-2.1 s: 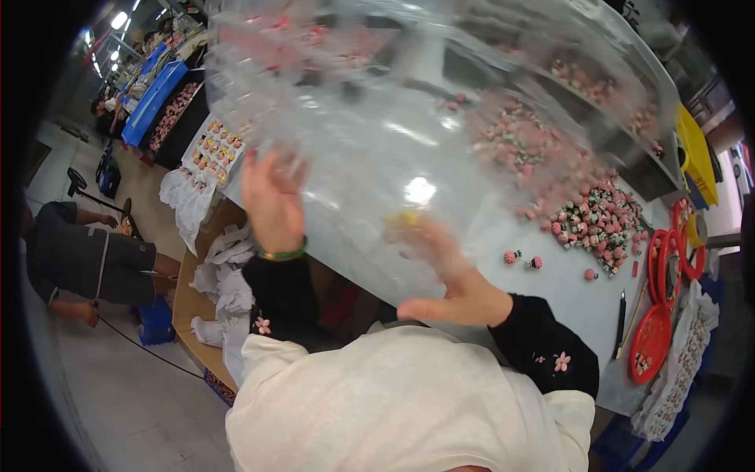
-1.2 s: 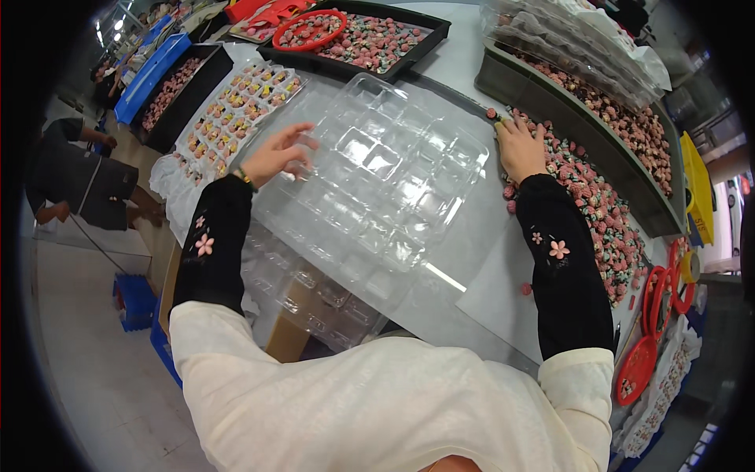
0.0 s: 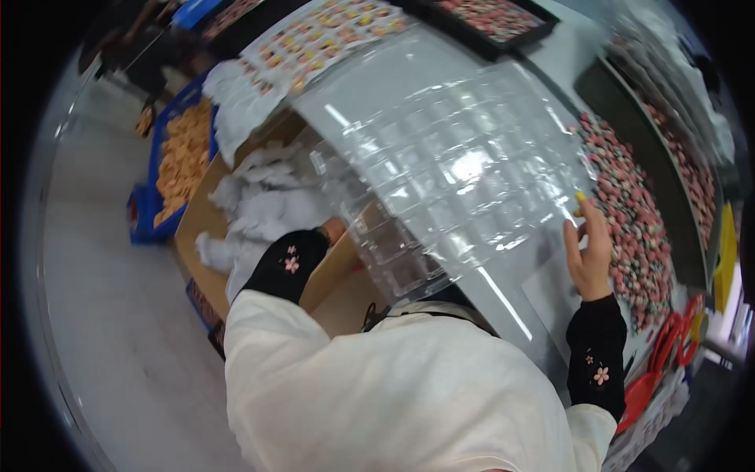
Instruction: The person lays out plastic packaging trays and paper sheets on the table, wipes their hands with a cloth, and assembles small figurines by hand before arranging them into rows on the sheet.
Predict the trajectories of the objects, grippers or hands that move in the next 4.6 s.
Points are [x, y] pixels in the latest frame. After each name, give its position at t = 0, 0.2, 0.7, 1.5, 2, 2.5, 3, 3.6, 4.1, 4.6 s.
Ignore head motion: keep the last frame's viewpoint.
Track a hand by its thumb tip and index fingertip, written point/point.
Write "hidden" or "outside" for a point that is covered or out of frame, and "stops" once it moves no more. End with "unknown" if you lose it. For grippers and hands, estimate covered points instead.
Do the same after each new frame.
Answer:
white paper sheet: hidden hidden [320, 228] [311, 224] [250, 192] [335, 181] [513, 178] [571, 187] stops
small pink figurine: [611, 308] [611, 308] [611, 308] [611, 308] [611, 308] [611, 308] [611, 308] [621, 314] [640, 283] [635, 273]
left hand: [346, 229]/[345, 223] [357, 224]/[356, 219] [322, 192]/[329, 199] [309, 195]/[304, 195] [156, 190]/[167, 168] [487, 229]/[474, 197] [474, 170]/[483, 127] [598, 226]/[611, 221] [620, 260]/[617, 269] [611, 261]/[616, 255]
right hand: [573, 223]/[583, 197] [574, 232]/[583, 211] [565, 219]/[569, 199] [592, 239]/[595, 222] [583, 233]/[586, 215] [512, 179]/[485, 147] [581, 208]/[570, 200] [601, 310]/[610, 296] [618, 283]/[623, 276] [605, 282]/[621, 274]

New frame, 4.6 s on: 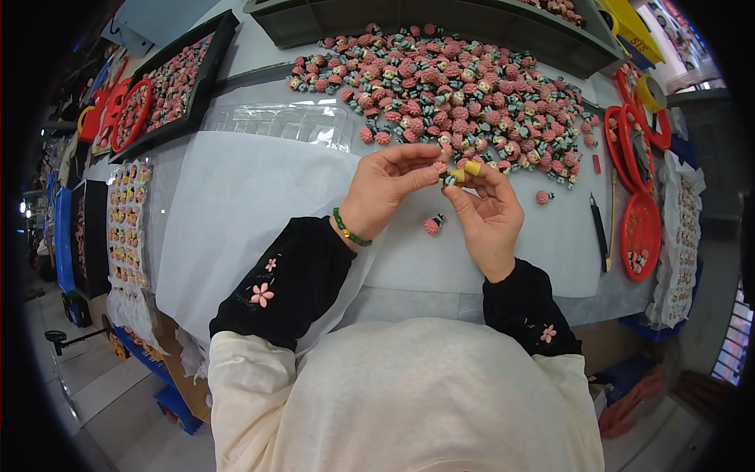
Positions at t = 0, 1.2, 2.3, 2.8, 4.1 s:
white paper sheet: [248, 212] [248, 212] [248, 212] [248, 212] [245, 276]
small pink figurine: [444, 173] [436, 167] [419, 158] [441, 175] [227, 205]
small pink figurine: [433, 224] [448, 200] [448, 177] [460, 172] hidden
left hand: [433, 169]/[441, 150] [438, 169]/[444, 173] [428, 160]/[436, 141] [440, 183]/[451, 153] [227, 205]/[236, 183]
right hand: [452, 192]/[466, 163] [465, 177]/[459, 178] [456, 193]/[474, 159] [450, 195]/[475, 155] [349, 227]/[347, 204]

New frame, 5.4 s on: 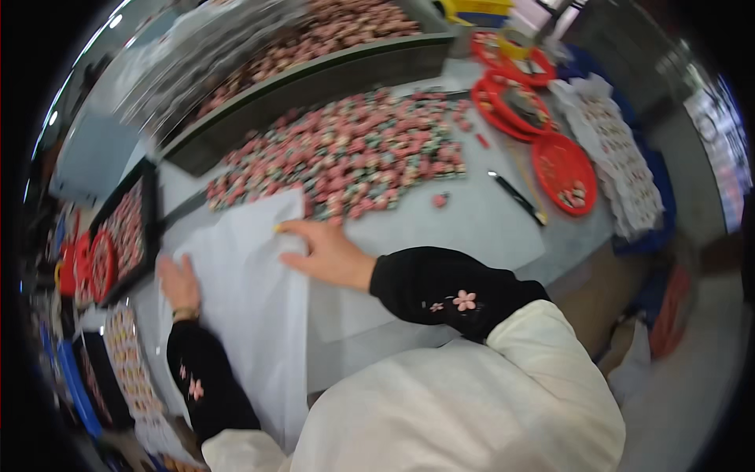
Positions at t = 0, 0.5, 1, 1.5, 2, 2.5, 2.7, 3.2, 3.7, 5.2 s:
white paper sheet: [248, 301] [234, 305] [227, 317] stops
purple cloth: hidden hidden [574, 85] [587, 48] [545, 114] [501, 123] [471, 141] [455, 121] [464, 186] [457, 214]
left hand: [192, 244]/[173, 245] [170, 264]/[158, 255] [118, 286]/[106, 275] [395, 97]/[403, 81] [505, 71]/[507, 63] [500, 151]/[497, 151] [464, 129]/[484, 135] [469, 128]/[463, 112] [493, 165]/[489, 159] [485, 209]/[492, 192]
right hand: [301, 246]/[299, 218] [572, 59]/[570, 48] [587, 85]/[584, 78] [601, 32]/[601, 36] [590, 40]/[567, 30] [549, 42]/[524, 33] [509, 86]/[488, 74] [471, 170]/[512, 54] [462, 148]/[489, 68] [463, 220]/[508, 114]

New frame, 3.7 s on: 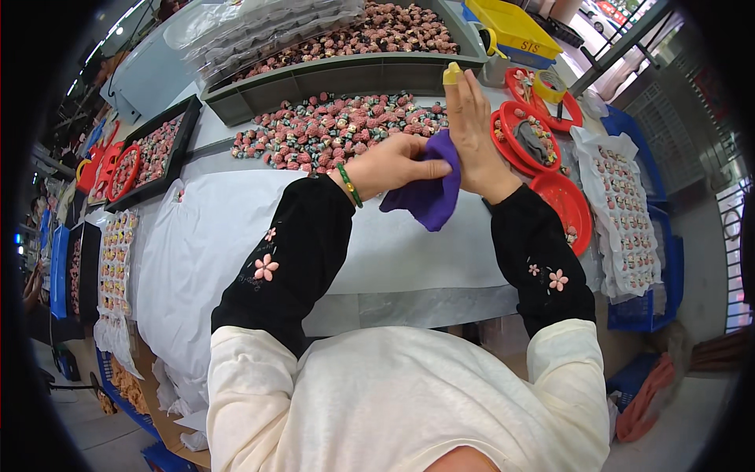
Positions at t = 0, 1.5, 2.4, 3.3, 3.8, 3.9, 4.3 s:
purple cloth: [429, 183] [419, 209] [462, 148] [434, 99] [607, 106] [610, 116] [596, 106]
left hand: [448, 161]/[451, 160] [436, 202]/[448, 190] [346, 113]/[427, 115] [414, 112]/[459, 125] [335, 141]/[354, 141] [318, 147]/[335, 147] [259, 203]/[265, 188]
right hand: [431, 147]/[453, 74] [411, 204]/[442, 104] [480, 129]/[482, 109] [451, 111]/[445, 97] [614, 94]/[632, 99] [616, 99]/[638, 113] [613, 96]/[615, 87]

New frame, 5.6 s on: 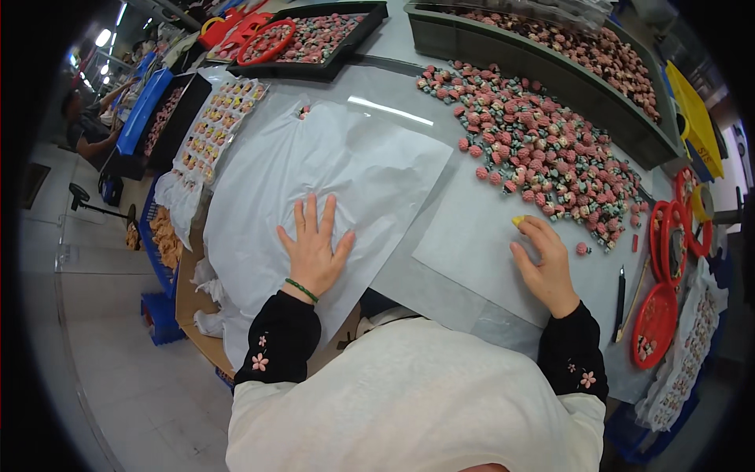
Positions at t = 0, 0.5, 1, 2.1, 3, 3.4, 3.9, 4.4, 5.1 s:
white paper sheet: [319, 206] [314, 188] [317, 179] stops
small pink figurine: hidden hidden hidden hidden hidden hidden [556, 280] [543, 225] [532, 224]
pile of pink figurines: [537, 147] [537, 147] [537, 147] [525, 154] [542, 155] [557, 167] [556, 172] [551, 166] [551, 166]
left hand: [349, 237]/[330, 199] [351, 202]/[331, 165] [436, 136]/[431, 104] [502, 77]/[505, 90] [488, 105]/[479, 86] [499, 119]/[493, 113] [538, 205]/[554, 197] [536, 214]/[543, 225] [526, 218]/[539, 206]
right hand: [520, 245]/[523, 224] [540, 244]/[545, 223] [555, 225]/[561, 206] [511, 86]/[506, 78] [572, 217]/[589, 182] [524, 246]/[526, 229] [576, 268]/[582, 253] [538, 233]/[550, 218] [528, 242]/[560, 223]

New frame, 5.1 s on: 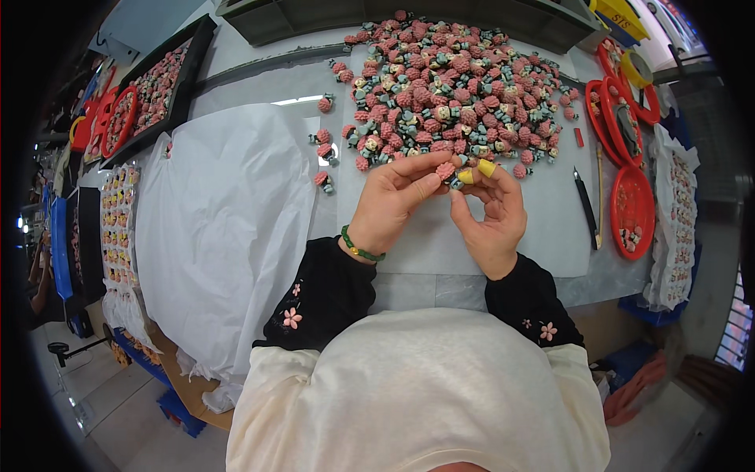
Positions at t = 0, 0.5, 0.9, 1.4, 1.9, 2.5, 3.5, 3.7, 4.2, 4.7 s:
white paper sheet: [226, 230] [226, 230] [226, 230] [226, 230] [226, 230] [226, 230] [243, 223] [242, 223] [212, 234] [212, 234]
small pink figurine: [448, 176] [428, 181] [425, 180] [421, 178] [425, 170] hidden hidden hidden hidden hidden
small pink figurine: hidden [500, 169] [454, 179] [454, 181] [456, 177] [456, 189] hidden hidden hidden hidden
small pink figurine: hidden hidden hidden hidden hidden hidden [400, 203] [400, 203] [398, 205] [406, 186]
small pink figurine: [323, 181] [323, 181] [323, 181] [323, 181] [323, 181] [323, 181] [323, 181] [323, 181] [359, 193] [397, 208]
left hand: [437, 174]/[447, 152] [423, 156]/[437, 147] [443, 170]/[456, 168] [443, 177]/[450, 165] [437, 173]/[443, 149] [457, 206]/[462, 165] [205, 131]/[187, 130] [195, 138]/[173, 137] [346, 171]/[324, 168] [399, 183]/[405, 165]
right hand: [452, 197]/[481, 163] [505, 176]/[510, 161] [460, 194]/[470, 168] [459, 196]/[467, 171] [463, 195]/[484, 168] [470, 191]/[466, 180] [479, 178]/[464, 170] [466, 187]/[457, 174] [408, 211]/[402, 189] [420, 197]/[418, 175]

